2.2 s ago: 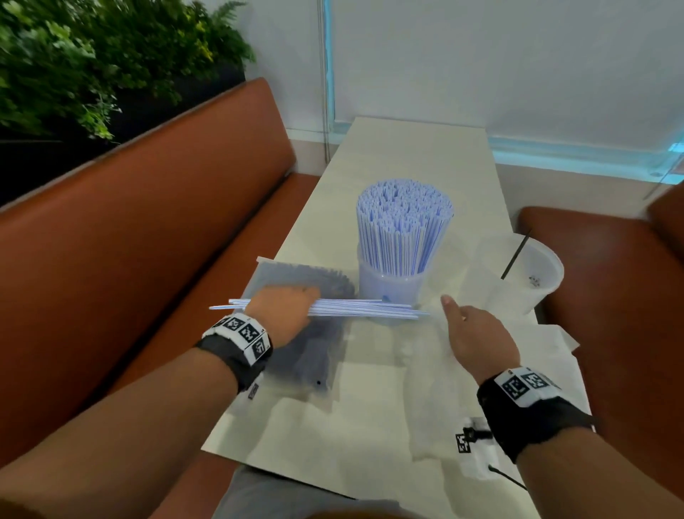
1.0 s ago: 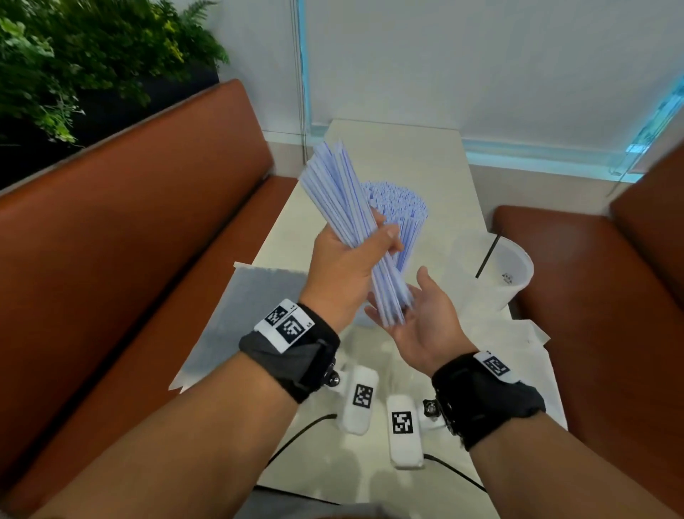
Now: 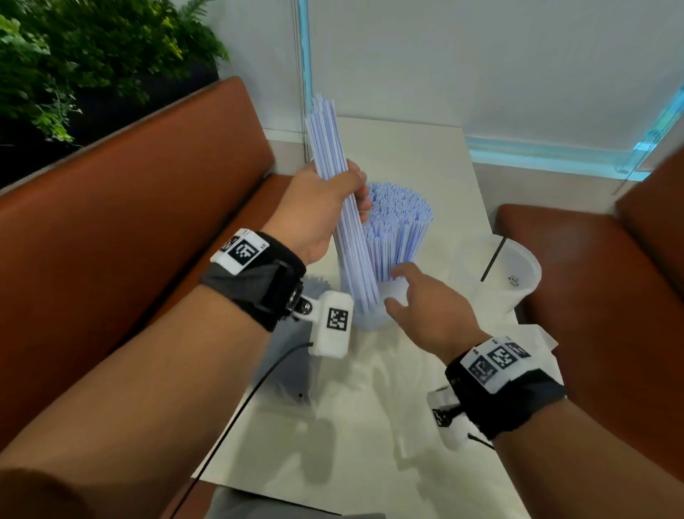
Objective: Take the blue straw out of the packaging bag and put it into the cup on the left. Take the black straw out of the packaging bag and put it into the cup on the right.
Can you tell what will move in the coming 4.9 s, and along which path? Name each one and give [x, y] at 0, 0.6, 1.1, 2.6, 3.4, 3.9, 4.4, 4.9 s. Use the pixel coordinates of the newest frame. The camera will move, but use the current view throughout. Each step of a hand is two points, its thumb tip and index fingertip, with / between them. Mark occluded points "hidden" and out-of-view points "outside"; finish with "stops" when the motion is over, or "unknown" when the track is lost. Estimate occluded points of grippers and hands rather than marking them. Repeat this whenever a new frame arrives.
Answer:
bunch of blue straws: [345, 205] [347, 187] [376, 227] hidden hidden hidden hidden hidden
cup full of blue straws: [390, 251] [394, 250] [395, 255] [401, 251] [400, 219] [386, 233] stops
empty translucent plastic bag: [420, 385] [420, 385] [420, 385] [420, 385] [420, 385] [428, 415] [408, 397] [408, 382]
left hand: [360, 181]/[355, 181] [358, 157]/[351, 160] [407, 218]/[386, 199] [428, 237]/[415, 196] [426, 216]/[404, 200] [429, 361]/[408, 358] [370, 297]/[376, 304] [392, 258]/[365, 280]
right hand: [388, 299]/[392, 275] [383, 286]/[395, 290] [385, 285]/[395, 290] [396, 303]/[398, 289] [441, 300]/[431, 295] [420, 384]/[430, 345] [416, 386]/[433, 358] [420, 301]/[430, 323]

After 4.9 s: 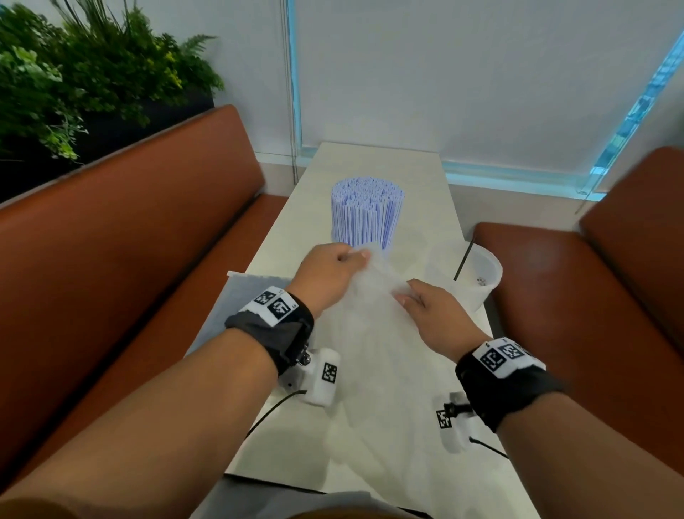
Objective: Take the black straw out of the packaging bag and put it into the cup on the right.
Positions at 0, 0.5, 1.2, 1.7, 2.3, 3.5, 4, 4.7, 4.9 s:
empty translucent plastic bag: [385, 358] [392, 348] [391, 300] [378, 306] [388, 325] [399, 388] [388, 408] [389, 419] [362, 440]
left hand: [371, 254]/[348, 273] [359, 291]/[360, 298] [333, 276]/[334, 287] [316, 283]/[327, 274] [331, 311]/[336, 304] [371, 363]/[372, 330] [374, 432]/[379, 364] [378, 434]/[377, 369] [346, 347]/[343, 321]
right hand: [396, 294]/[405, 311] [397, 300]/[412, 270] [426, 283]/[435, 273] [416, 319]/[412, 297] [454, 282]/[443, 269] [432, 368]/[453, 344] [378, 438]/[400, 362] [377, 425]/[399, 368] [339, 344]/[365, 322]

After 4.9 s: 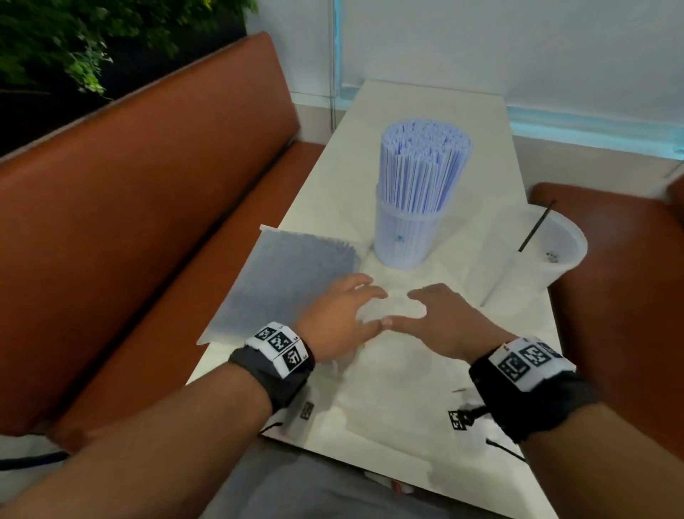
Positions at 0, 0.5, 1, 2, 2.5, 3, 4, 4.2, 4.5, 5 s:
bag of black straws: [286, 287] [300, 293] [328, 246] [453, 318] [467, 332] [442, 316] [433, 313] [430, 317] stops
left hand: [388, 321]/[385, 291] [296, 276]/[255, 257] [306, 221]/[276, 214] [477, 209]/[476, 188] [556, 243]/[547, 245] [399, 237]/[397, 244] [400, 211]/[400, 230] [403, 234]/[398, 249] [399, 230]/[399, 234] [390, 269]/[377, 254]
right hand: [381, 318]/[408, 292] [312, 289]/[327, 299] [354, 226]/[368, 219] [562, 260]/[525, 261] [544, 254]/[542, 252] [569, 257]/[563, 254] [499, 215]/[500, 248] [485, 241]/[481, 260] [487, 286]/[472, 288] [448, 309]/[459, 274]

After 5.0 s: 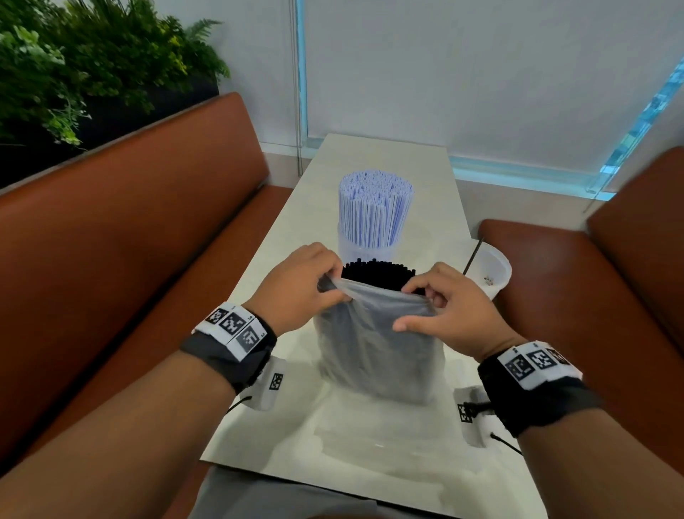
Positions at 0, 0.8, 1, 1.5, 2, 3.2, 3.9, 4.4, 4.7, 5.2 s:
bag of black straws: [379, 334] [380, 332] [379, 332] [379, 330] [380, 330] [376, 327] [393, 386] [398, 383] [399, 385] [398, 390]
left hand: [349, 295]/[337, 283] [338, 286]/[340, 286] [324, 287]/[345, 285] [327, 282]/[342, 281] [364, 328]/[345, 303] [353, 350]/[358, 336] [382, 346]/[378, 326] [390, 378]/[377, 339] [392, 380]/[378, 341] [386, 373]/[388, 350]
right hand: [396, 325]/[405, 296] [427, 316]/[415, 304] [429, 310]/[416, 296] [420, 304]/[418, 293] [397, 337]/[416, 312] [410, 359]/[416, 336] [392, 340]/[402, 338] [402, 364]/[399, 340] [393, 365]/[403, 339] [407, 362]/[402, 346]

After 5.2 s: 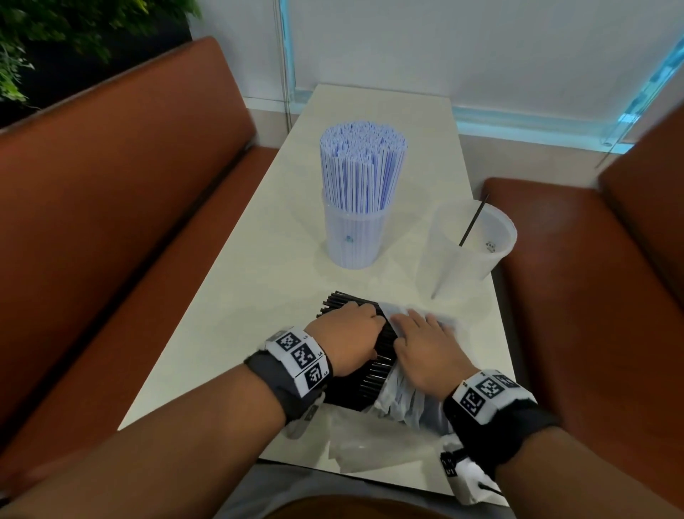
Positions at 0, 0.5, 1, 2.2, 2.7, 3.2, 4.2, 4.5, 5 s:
bag of black straws: [387, 369] [384, 365] [368, 360] [386, 357] [386, 357] [386, 357] [386, 357] [386, 357] [376, 371]
clear plastic cup: [467, 249] [467, 249] [467, 249] [467, 249] [467, 249] [452, 248] [381, 251] [383, 255] [376, 254]
bunch of black straws: hidden [348, 319] [285, 299] hidden hidden hidden [388, 204] [380, 211] [380, 211]
left hand: [375, 349]/[378, 325] [366, 325]/[371, 313] [287, 298]/[287, 294] [383, 167]/[375, 167] [384, 157]/[379, 159] [320, 129]/[320, 135] [390, 194]/[351, 156] [358, 195]/[343, 181] [356, 317]/[361, 313]
right hand: [398, 337]/[393, 320] [396, 323]/[381, 322] [399, 301]/[382, 307] [423, 222]/[383, 234] [373, 275]/[393, 273] [449, 257]/[453, 266] [390, 266]/[384, 257] [397, 260]/[387, 245] [392, 322]/[408, 324]

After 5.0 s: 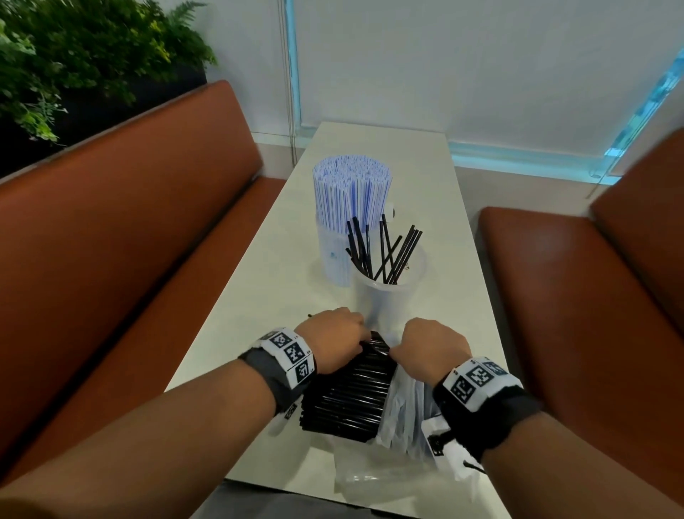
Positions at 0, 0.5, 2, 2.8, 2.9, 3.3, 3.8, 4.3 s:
bunch of black straws: hidden [363, 340] [364, 278] [352, 243] [355, 239] [343, 195] [397, 254] [397, 257]
left hand: [362, 343]/[366, 340] [392, 376]/[390, 343] [377, 286]/[372, 281] [373, 229]/[364, 228] [375, 224]/[369, 218] [344, 170]/[344, 173] [399, 239]/[390, 231] [358, 266]/[355, 269]
right hand: [396, 348]/[411, 350] [401, 341]/[411, 344] [431, 263]/[395, 272] [366, 300]/[381, 315] [371, 292]/[384, 314] [381, 298]/[389, 291] [383, 290]/[391, 292] [390, 290]/[391, 282]

